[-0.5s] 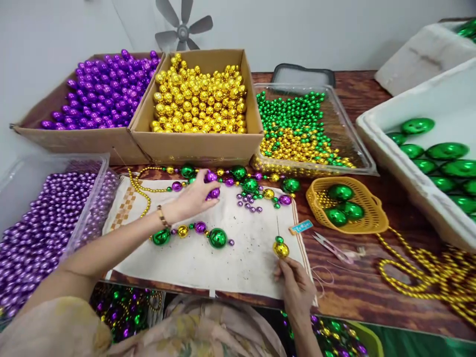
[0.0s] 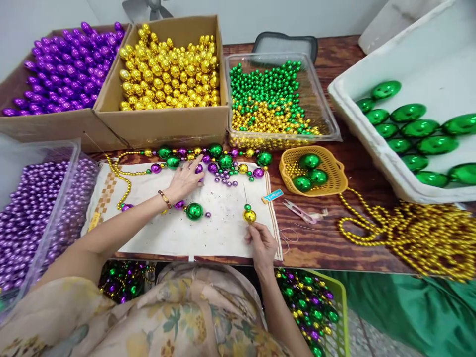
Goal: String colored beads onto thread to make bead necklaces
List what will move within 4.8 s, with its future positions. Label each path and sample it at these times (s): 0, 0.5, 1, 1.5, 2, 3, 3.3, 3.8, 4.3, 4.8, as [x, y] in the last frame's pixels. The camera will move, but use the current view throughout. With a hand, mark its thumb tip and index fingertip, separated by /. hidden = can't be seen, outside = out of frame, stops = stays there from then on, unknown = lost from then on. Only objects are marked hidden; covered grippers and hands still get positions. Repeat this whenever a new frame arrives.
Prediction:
long beading needle: [245, 195] [235, 196] [231, 203] [231, 203] [221, 205] [224, 205] [228, 207] [222, 203] [223, 204] hidden
large gold bead: [250, 216] [243, 220] [238, 227] [238, 228] [230, 229] [229, 224] [231, 226] [229, 223] stops
small green bead: [248, 207] [239, 209] [234, 215] [235, 218] [226, 219] [226, 213] [229, 215] [225, 212] stops
large purple bead: [199, 169] [213, 181] [219, 187] [218, 190] [211, 182] [220, 188] [225, 196] [218, 190] [222, 193] [220, 195]
left hand: [200, 184]/[202, 180] [213, 182]/[213, 174] [223, 194]/[221, 176] [221, 198]/[221, 182] [213, 186]/[211, 173] [219, 190]/[219, 179] [226, 200]/[223, 185] [217, 191]/[217, 180] [224, 200]/[219, 183] [225, 201]/[217, 186]
right hand: [252, 226]/[249, 228] [248, 232]/[244, 232] [243, 240]/[239, 241] [242, 241]/[239, 241] [235, 242]/[232, 242] [232, 235]/[229, 237] [233, 236]/[230, 239] [233, 233]/[229, 237] stops

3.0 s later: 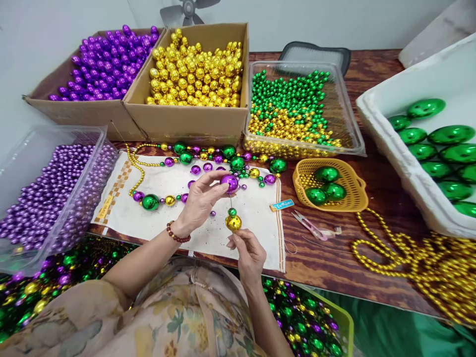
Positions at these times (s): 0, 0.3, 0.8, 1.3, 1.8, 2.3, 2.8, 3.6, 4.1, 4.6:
long beading needle: [231, 203] [235, 206] [230, 201] [230, 202] hidden hidden hidden hidden hidden [267, 185]
large gold bead: [234, 223] [235, 225] [234, 221] [231, 221] [234, 221] [234, 215] [254, 224] [274, 228] [273, 226] [280, 226]
small green bead: [232, 212] [235, 214] [231, 210] [231, 210] [232, 211] [232, 204] [249, 211] [274, 221] [272, 217] [276, 213]
large purple bead: [230, 183] [235, 191] [229, 184] [232, 186] [230, 188] [233, 189] [250, 210] [272, 211] [269, 205] [270, 197]
left hand: [230, 185]/[230, 175] [235, 195]/[234, 181] [227, 185]/[228, 175] [233, 193]/[230, 177] [234, 195]/[228, 180] [234, 192]/[230, 178] [247, 191]/[253, 179] [284, 128]/[290, 130] [302, 117]/[306, 117] [276, 165]/[280, 166]
right hand: [236, 234]/[232, 236] [236, 235]/[233, 238] [236, 232]/[232, 235] [234, 229]/[231, 234] [236, 229]/[233, 233] [234, 225]/[234, 226] [256, 227]/[253, 229] [278, 235]/[271, 239] [280, 234]/[271, 238] [287, 239]/[280, 242]

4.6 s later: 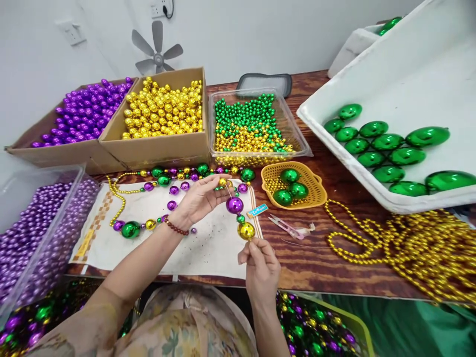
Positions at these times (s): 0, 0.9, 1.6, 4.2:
long beading needle: [230, 194] [219, 200] [244, 216] hidden
large gold bead: [246, 231] [231, 234] [215, 242] hidden
small green bead: [241, 219] [227, 223] hidden hidden
large purple bead: [234, 205] [223, 210] [229, 232] hidden
small gold bead: [222, 182] [213, 192] hidden hidden
left hand: [223, 177]/[229, 177] [215, 183]/[217, 188] [243, 215]/[237, 216] [237, 239]/[239, 235]
right hand: [251, 242]/[249, 248] [235, 244]/[235, 252] [246, 219]/[245, 217] unknown

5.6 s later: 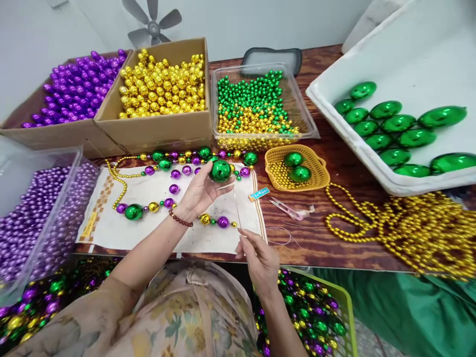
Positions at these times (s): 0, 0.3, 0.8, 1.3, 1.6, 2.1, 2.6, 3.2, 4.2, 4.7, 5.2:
long beading needle: [237, 209] [229, 209] [228, 207] [231, 210] [228, 208] [228, 210] [234, 217] [243, 192] [232, 197] [231, 197] [227, 186]
extra-large green bead: [220, 171] [217, 171] [218, 171] [223, 178] [222, 183] [222, 188] [229, 199] [248, 211] [243, 216] [239, 211] [237, 202]
small lilac bead: hidden hidden hidden hidden hidden hidden hidden hidden [222, 179] [227, 187] [231, 195]
left hand: [215, 161]/[224, 166] [210, 161]/[221, 165] [212, 162]/[219, 164] [219, 173]/[221, 166] [220, 184]/[220, 170] [219, 189]/[221, 175] [231, 201]/[231, 188] [222, 182]/[224, 183] [224, 176]/[225, 176] [230, 182]/[228, 181] [230, 173]/[231, 176]
right hand: [243, 238]/[236, 230] [236, 237]/[229, 230] [236, 235]/[229, 229] [233, 229]/[227, 224] [231, 222]/[224, 218] [231, 222]/[225, 219] [235, 224]/[233, 221] [250, 224]/[250, 228] [250, 227]/[248, 233] [245, 221]/[245, 227] [250, 212]/[247, 212]

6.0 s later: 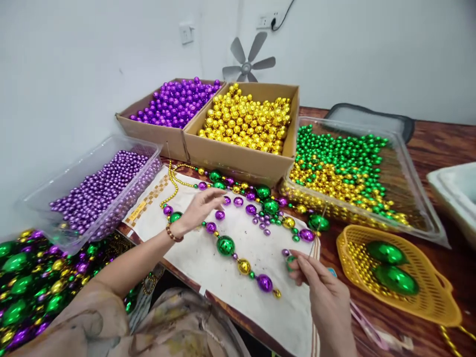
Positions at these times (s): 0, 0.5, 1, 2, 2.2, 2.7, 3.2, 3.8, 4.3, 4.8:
long beading needle: hidden hidden [299, 241] [287, 241] [285, 241] [282, 241] [294, 254] [328, 266] [311, 261] [295, 256]
large gold bead: hidden hidden [237, 123] [286, 201] [285, 202] [285, 203] [304, 242] [322, 290] [318, 288] [300, 277]
left hand: [226, 198]/[229, 194] [214, 118]/[210, 119] [241, 125]/[236, 115] [280, 193]/[287, 196] [280, 194]/[287, 197] [286, 198]/[291, 197] [307, 243]/[313, 233] [276, 236]/[279, 242] [297, 240]/[304, 246] [294, 228]/[296, 227]

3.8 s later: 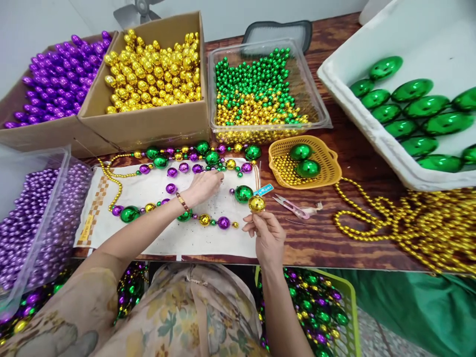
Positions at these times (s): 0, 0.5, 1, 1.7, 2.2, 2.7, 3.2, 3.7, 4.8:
long beading needle: [257, 184] [244, 187] [231, 190] [222, 189] [222, 187] [221, 184] [219, 187] [217, 189] [213, 191]
large gold bead: [257, 204] [254, 205] [238, 205] [233, 209] [232, 208] [229, 207] [230, 206] [230, 209] [226, 212]
small green bead: hidden hidden [216, 169] [207, 168] [210, 171] [220, 191] [224, 195] [223, 196] [219, 200]
large purple bead: [171, 188] [171, 188] [171, 188] [171, 188] [171, 188] [171, 188] [171, 188] [195, 177] [195, 167]
left hand: [221, 182]/[225, 185] [239, 176]/[245, 177] [215, 168]/[220, 166] [205, 165]/[209, 166] [209, 168]/[214, 169] [223, 187]/[226, 189] [173, 191]/[176, 185] [194, 174]/[199, 167] [191, 161]/[193, 163]
right hand: [254, 215]/[255, 216] [254, 217]/[252, 218] [243, 219]/[240, 218] [238, 222]/[234, 220] [237, 221]/[233, 220] [229, 215]/[231, 214] [234, 214]/[235, 217] [234, 217]/[234, 220] [230, 220]/[230, 223]

